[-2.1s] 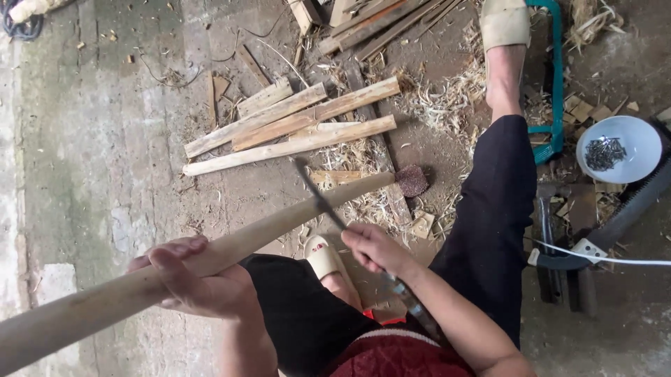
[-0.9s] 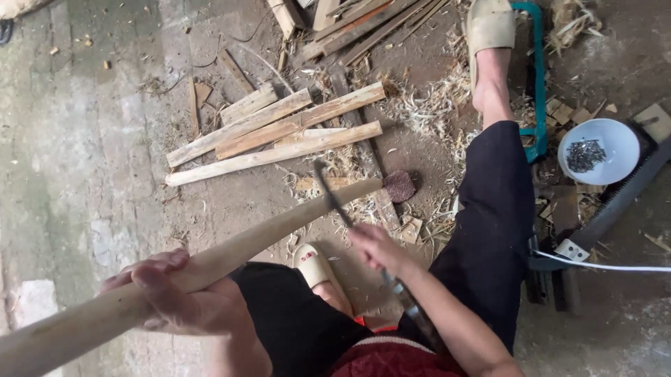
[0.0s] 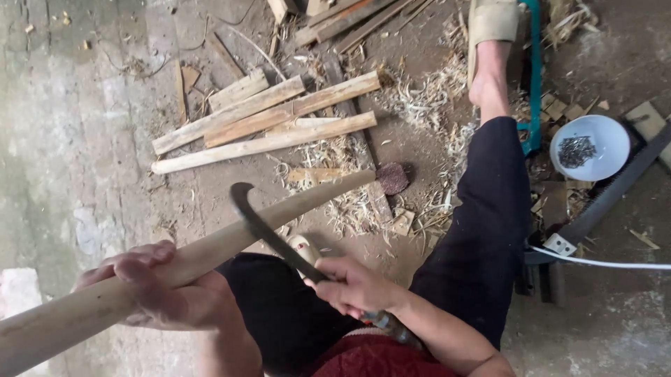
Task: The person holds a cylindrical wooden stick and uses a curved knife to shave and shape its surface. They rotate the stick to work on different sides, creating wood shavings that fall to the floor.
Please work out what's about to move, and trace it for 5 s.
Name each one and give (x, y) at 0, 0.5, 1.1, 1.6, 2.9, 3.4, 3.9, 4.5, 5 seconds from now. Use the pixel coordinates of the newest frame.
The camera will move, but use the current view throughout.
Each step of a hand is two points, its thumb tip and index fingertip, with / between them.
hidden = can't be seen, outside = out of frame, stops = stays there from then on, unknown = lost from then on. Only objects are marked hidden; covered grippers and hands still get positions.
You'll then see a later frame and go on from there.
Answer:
long cylindrical wooden stick: (199, 257) (191, 266) (192, 263) (187, 251) (200, 240) (201, 236) (198, 240) (197, 237) (205, 226)
curved knife with hooked blade: (318, 276) (327, 258) (365, 250) (333, 269) (350, 256) (338, 272) (341, 256) (367, 235) (384, 230)
left hand: (121, 273)/(94, 270) (125, 269)/(105, 275) (116, 268)/(83, 275) (127, 253)/(104, 251) (139, 232)/(105, 235) (140, 227)/(103, 232) (135, 237)/(81, 240) (140, 233)/(95, 233) (136, 219)/(86, 220)
right hand: (319, 291)/(321, 292) (329, 272)/(315, 260) (343, 238)/(337, 238) (328, 278)/(318, 276) (338, 257)/(341, 256) (331, 289)/(319, 276) (340, 269)/(330, 261) (355, 233)/(353, 229) (371, 215)/(372, 219)

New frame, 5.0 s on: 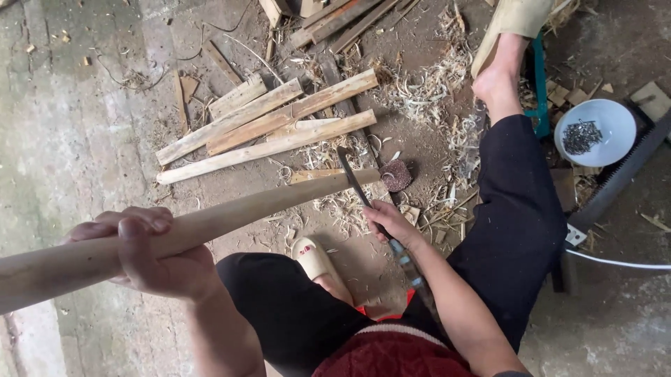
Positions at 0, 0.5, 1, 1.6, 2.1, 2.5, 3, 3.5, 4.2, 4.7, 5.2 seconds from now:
long cylindrical wooden stick: (197, 227) (254, 235) (224, 292) (250, 277) (255, 260) (249, 255) (229, 285) (270, 274) (243, 246) (225, 242) (225, 229)
curved knife with hooked blade: (380, 225) (400, 227) (408, 232) (404, 241) (408, 254) (409, 257) (412, 259) (408, 241) (406, 254) (358, 247) (336, 255)
left hand: (128, 223)/(80, 226) (205, 228)/(152, 236) (246, 249)/(185, 274) (226, 242)/(207, 259) (202, 229)/(178, 246) (208, 216)/(178, 240) (207, 245)/(178, 269) (234, 246)/(184, 272) (206, 207)/(166, 225) (181, 229)/(141, 232) (171, 230)/(130, 238)
right hand: (366, 212)/(368, 216) (378, 220)/(387, 227) (403, 234)/(405, 233) (401, 241)/(402, 240) (416, 266)/(412, 250) (416, 271)/(414, 257) (400, 261)/(406, 258) (396, 238)/(395, 240) (396, 254)/(397, 256) (350, 251)/(345, 247) (336, 267)/(335, 268)

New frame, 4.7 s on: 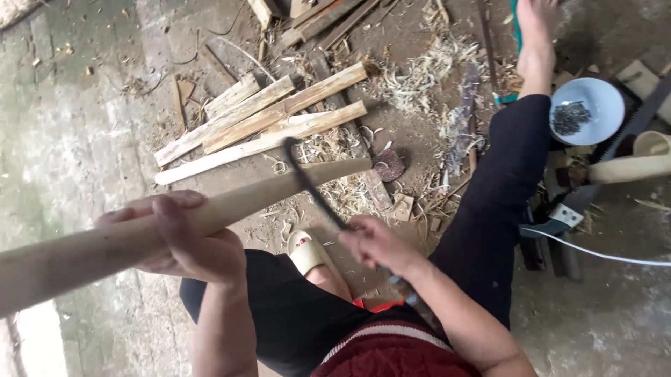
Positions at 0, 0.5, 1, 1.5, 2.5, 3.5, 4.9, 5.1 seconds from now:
long cylindrical wooden stick: (204, 218) (209, 209) (198, 211) (184, 201) (180, 198) (189, 192) (205, 189) (204, 187)
curved knife with hooked blade: (351, 234) (327, 240) (353, 222) (333, 230) (351, 223) (341, 234) (345, 226) (329, 240)
left hand: (157, 203)/(114, 204) (151, 208)/(108, 216) (146, 197)/(101, 212) (130, 203)/(137, 188) (132, 176)/(99, 186) (138, 170)/(94, 178) (162, 173)/(116, 171) (154, 170)/(105, 172)
right hand: (344, 238)/(338, 235) (328, 253)/(327, 253) (339, 211)/(341, 218) (323, 230)/(327, 240) (335, 218)/(339, 221) (333, 230)/(330, 236) (340, 228)/(342, 235) (324, 255)/(328, 255)

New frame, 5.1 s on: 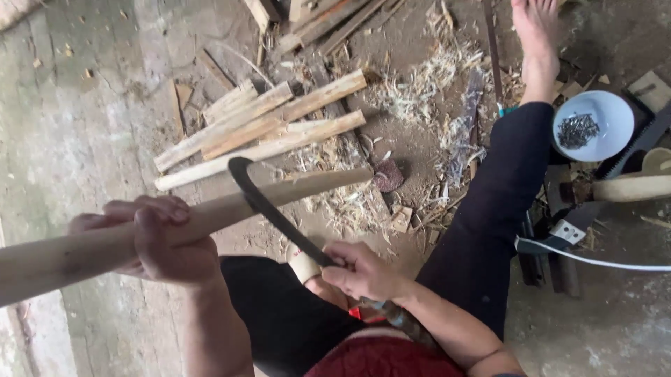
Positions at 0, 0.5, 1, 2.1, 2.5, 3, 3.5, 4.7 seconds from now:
long cylindrical wooden stick: (197, 221) (196, 218) (195, 215) (199, 223) (200, 218) (207, 216) (209, 214) (205, 208)
curved knife with hooked blade: (329, 263) (362, 236) (361, 236) (358, 237) (358, 239) (365, 236) (347, 244) (348, 240)
left hand: (146, 206)/(94, 215) (146, 204)/(104, 212) (141, 196)/(88, 205) (153, 214)/(95, 217) (151, 196)/(104, 207) (155, 202)/(102, 208) (148, 205)/(98, 210) (141, 196)/(91, 198)
right hand: (324, 279)/(328, 278) (352, 226)/(350, 232) (346, 227)/(341, 228) (352, 234)/(349, 239) (347, 234)/(351, 239) (354, 226)/(350, 228) (338, 246)/(341, 252) (340, 246)/(338, 246)

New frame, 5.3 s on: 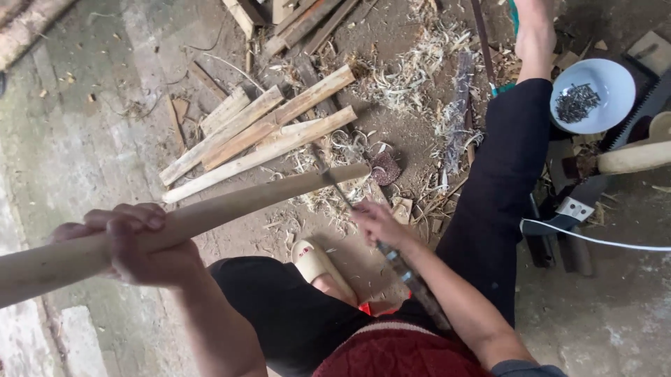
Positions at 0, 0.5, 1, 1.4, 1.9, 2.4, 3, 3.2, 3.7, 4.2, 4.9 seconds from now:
curved knife with hooked blade: (369, 227) (343, 241) (360, 229) (376, 226) (357, 231) (349, 234) (352, 231) (350, 224) (344, 227) (340, 230) (356, 219)
left hand: (120, 214)/(71, 224) (114, 215)/(64, 230) (123, 217)/(71, 227) (126, 208)/(76, 217) (110, 220)/(62, 230) (109, 230)/(65, 234) (106, 227)/(60, 234) (110, 227)/(57, 236) (115, 226)/(73, 237) (115, 226)/(72, 239) (123, 232)/(75, 241)
right hand: (353, 215)/(348, 215) (336, 248)/(337, 250) (348, 222)/(350, 226) (360, 213)/(362, 216) (346, 228)/(343, 225) (337, 235)/(335, 234) (337, 229)/(329, 202) (325, 210)/(321, 176) (321, 210)/(321, 182) (316, 223)/(318, 185) (331, 196)/(324, 168)

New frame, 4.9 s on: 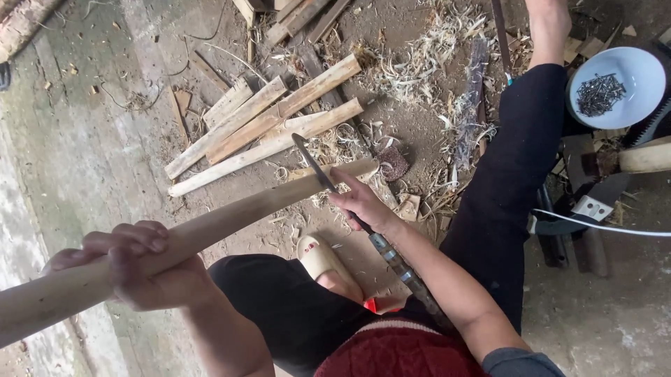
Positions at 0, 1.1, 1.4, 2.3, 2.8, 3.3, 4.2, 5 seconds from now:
long cylindrical wooden stick: (192, 237) (166, 287) (176, 344) (197, 356) (238, 331) (228, 346) (219, 313) (220, 294)
curved knife with hooked blade: (359, 221) (351, 213) (395, 204) (386, 237) (361, 262) (384, 239) (369, 249) (363, 251)
left hand: (115, 245)/(66, 257) (145, 262)/(101, 282) (205, 285)/(157, 320) (184, 350)/(137, 363) outside (211, 352)/outside (199, 316)/(116, 361) (172, 303)/(104, 337)
right hand: (333, 198)/(326, 168) (341, 198)/(324, 165) (380, 196)/(377, 171) (379, 231)/(386, 243) (358, 268)/(360, 264) (377, 237)/(382, 240) (360, 248)/(367, 251) (360, 254)/(364, 251)

